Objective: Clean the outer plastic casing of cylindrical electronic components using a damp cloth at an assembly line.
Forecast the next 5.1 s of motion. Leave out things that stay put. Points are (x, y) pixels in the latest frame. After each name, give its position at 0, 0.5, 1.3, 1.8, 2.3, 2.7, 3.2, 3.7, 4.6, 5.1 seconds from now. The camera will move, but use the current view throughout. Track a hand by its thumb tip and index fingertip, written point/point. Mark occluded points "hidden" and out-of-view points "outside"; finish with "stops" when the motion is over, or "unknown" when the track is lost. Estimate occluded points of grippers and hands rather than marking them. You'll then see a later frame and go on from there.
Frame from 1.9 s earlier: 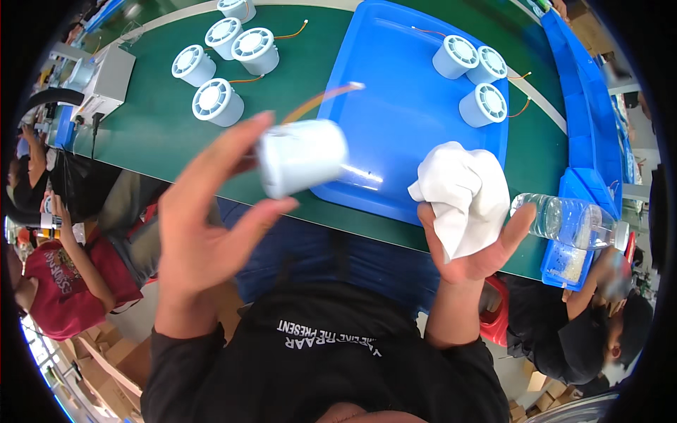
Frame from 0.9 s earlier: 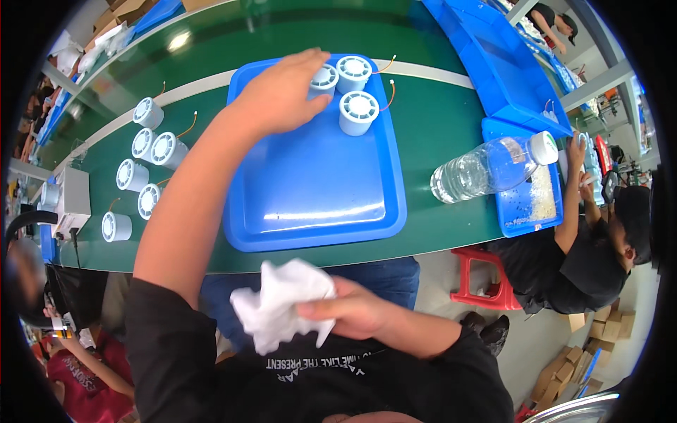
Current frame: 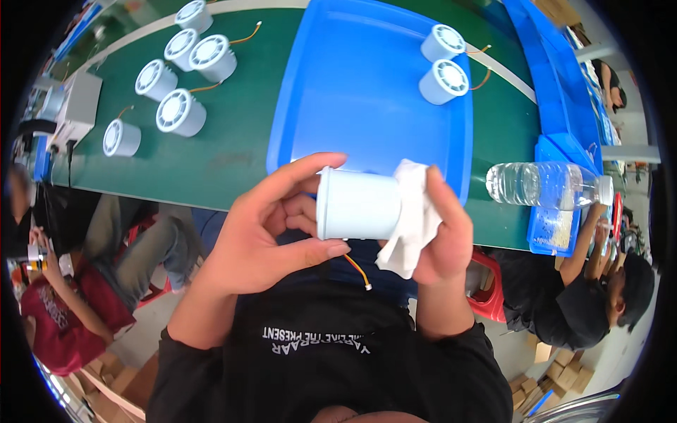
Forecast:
white cleaning cloth: (414, 217) (329, 169) (341, 135) (359, 133) (403, 128) (407, 181) (415, 211) (428, 224) (433, 196) (407, 191)
pale blue wired cylindrical component: (358, 204) (331, 215) hidden hidden (332, 187) (339, 182) (356, 201) (374, 205) (376, 184) (357, 191)
left hand: (339, 244)/(338, 155) (339, 248)/(321, 177) (322, 207)/(308, 140) (325, 176)/(307, 125) (319, 220)/(305, 164) (326, 208)/(329, 188) (338, 237)/(346, 209) (343, 249)/(340, 159) (349, 245)/(326, 135) (327, 229)/(330, 148)
right hand: (444, 168)/(401, 158) (337, 229)/(339, 180) (329, 213)/(342, 169) (332, 196)/(358, 144) (420, 131)/(377, 140) (437, 171)/(381, 163) (393, 228)/(384, 194) (394, 233)/(381, 216) (424, 202)/(404, 166) (419, 160)/(383, 149)

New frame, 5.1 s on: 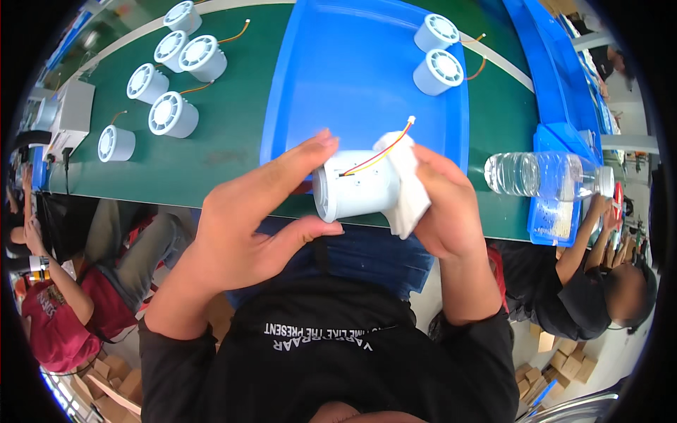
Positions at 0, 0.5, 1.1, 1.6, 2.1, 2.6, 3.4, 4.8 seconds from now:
white cleaning cloth: (406, 185) (434, 175) (407, 177) (432, 194) (488, 184) (466, 170) (437, 179) (436, 86)
pale blue wired cylindrical component: (355, 185) (260, 131) (113, 100) stops
pale blue wired cylindrical component: (438, 72) (438, 72) (438, 72) (438, 72) (438, 72) (438, 72) (438, 72) (347, 104)
left hand: (325, 224)/(326, 143) (235, 174)/(205, 92) (112, 92)/(104, 88) (423, 202)/(438, 130) (447, 177)/(467, 137) (461, 167)/(448, 157) (446, 158)/(460, 122) (332, 159)/(321, 70)
right hand: (418, 153)/(381, 142) (528, 189)/(447, 124) (420, 184)/(403, 148) (432, 232)/(424, 186) (504, 199)/(490, 173) (468, 190)/(475, 173) (425, 198)/(421, 170) (466, 112)/(424, 83)

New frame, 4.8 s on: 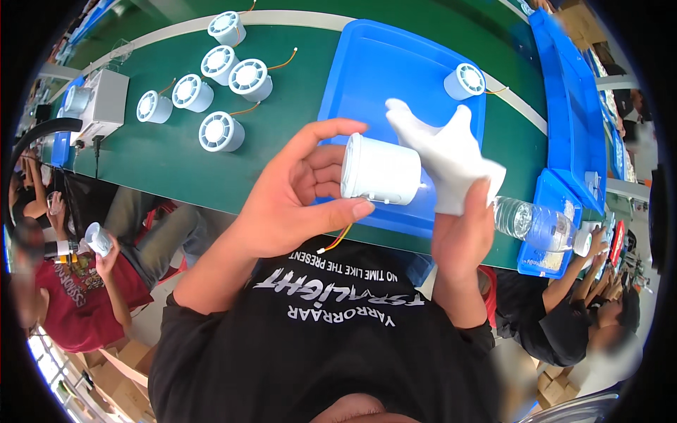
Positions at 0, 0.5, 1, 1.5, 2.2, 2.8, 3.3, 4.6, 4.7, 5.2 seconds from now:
white cleaning cloth: (450, 153) (363, 166) (382, 155) (407, 151) (454, 162) (418, 213) (437, 208) (435, 195) (415, 198) (428, 188)
pale blue wired cylindrical component: (381, 170) (342, 204) (348, 186) (367, 174) (377, 204) (373, 207) (396, 194) (397, 186) (386, 190) (352, 187)
left hand: (365, 211)/(363, 132) (350, 231)/(345, 154) (367, 210)/(357, 140) (382, 205)/(373, 148) (356, 237)/(356, 175) (347, 218)/(363, 221) (361, 215)/(368, 147) (362, 222)/(372, 142) (348, 208)/(378, 151) (323, 213)/(314, 138)
right hand: (467, 182)/(441, 145) (364, 207)/(364, 169) (371, 202)/(387, 167) (381, 179)/(391, 155) (451, 165)/(437, 164) (446, 210)/(396, 192) (414, 219)/(421, 201) (430, 202)/(420, 192) (429, 169)/(402, 171) (494, 172)/(438, 142)

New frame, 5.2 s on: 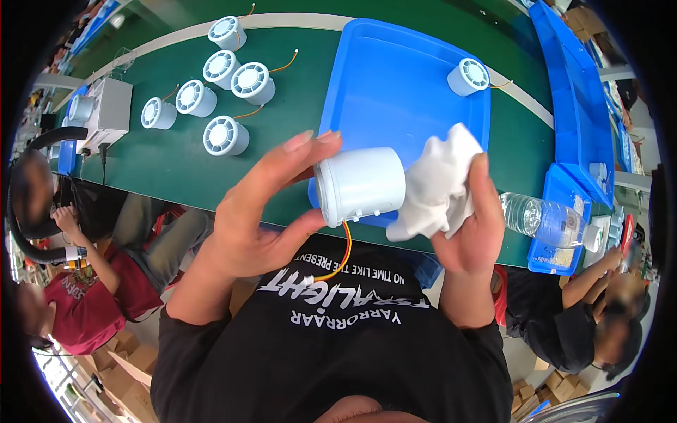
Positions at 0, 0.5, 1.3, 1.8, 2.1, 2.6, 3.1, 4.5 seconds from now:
white cleaning cloth: (437, 185) (404, 179) (470, 245) (428, 410) (441, 196) (358, 178) (417, 168) (434, 140)
pale blue wired cylindrical component: (360, 185) (167, 158) stops
pale blue wired cylindrical component: (468, 77) (468, 77) (475, 73) (419, 146) (364, 155) (374, 181) (383, 206) (408, 195)
left hand: (331, 212)/(319, 136) (164, 173)/(155, 140) (474, 90)/(477, 63) (417, 170)/(410, 103) (331, 173)/(348, 106) (376, 227)/(358, 151) (374, 248)/(367, 165) (383, 220)/(401, 174)
right hand: (504, 167)/(446, 137) (435, 161)/(405, 147) (481, 245)/(447, 221) (563, 321)/(526, 261) (510, 157)/(465, 143) (369, 233)/(375, 173) (422, 189)/(390, 195) (450, 143)/(426, 152)

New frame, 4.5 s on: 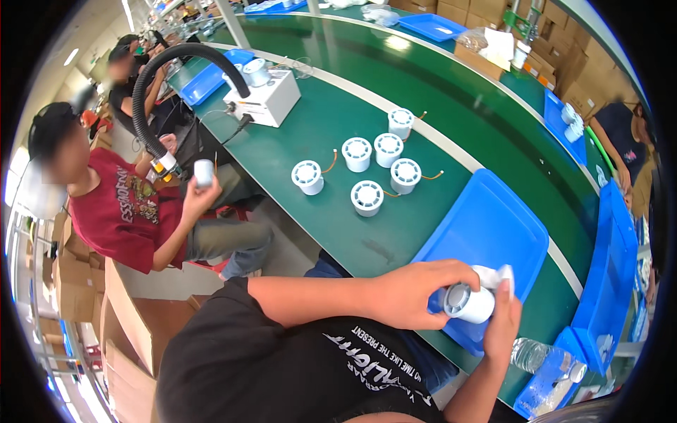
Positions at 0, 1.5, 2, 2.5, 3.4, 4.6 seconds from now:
white cleaning cloth: (495, 277) (495, 305) (490, 301) (485, 307) (488, 287) (459, 302)
pale blue wired cylindrical component: (470, 302) (479, 296) (479, 295) (477, 298) (457, 280) (429, 281)
left hand: (445, 314)/(473, 287) (439, 311)/(473, 266) (441, 307)/(478, 272) (443, 306)/(478, 275) (430, 287)/(438, 248) (406, 301)/(430, 246)
right hand: (505, 281)/(485, 284) (491, 315)/(480, 304) (496, 299)/(477, 302) (496, 295)/(477, 292) (493, 304)/(489, 274) (431, 334)/(445, 306)

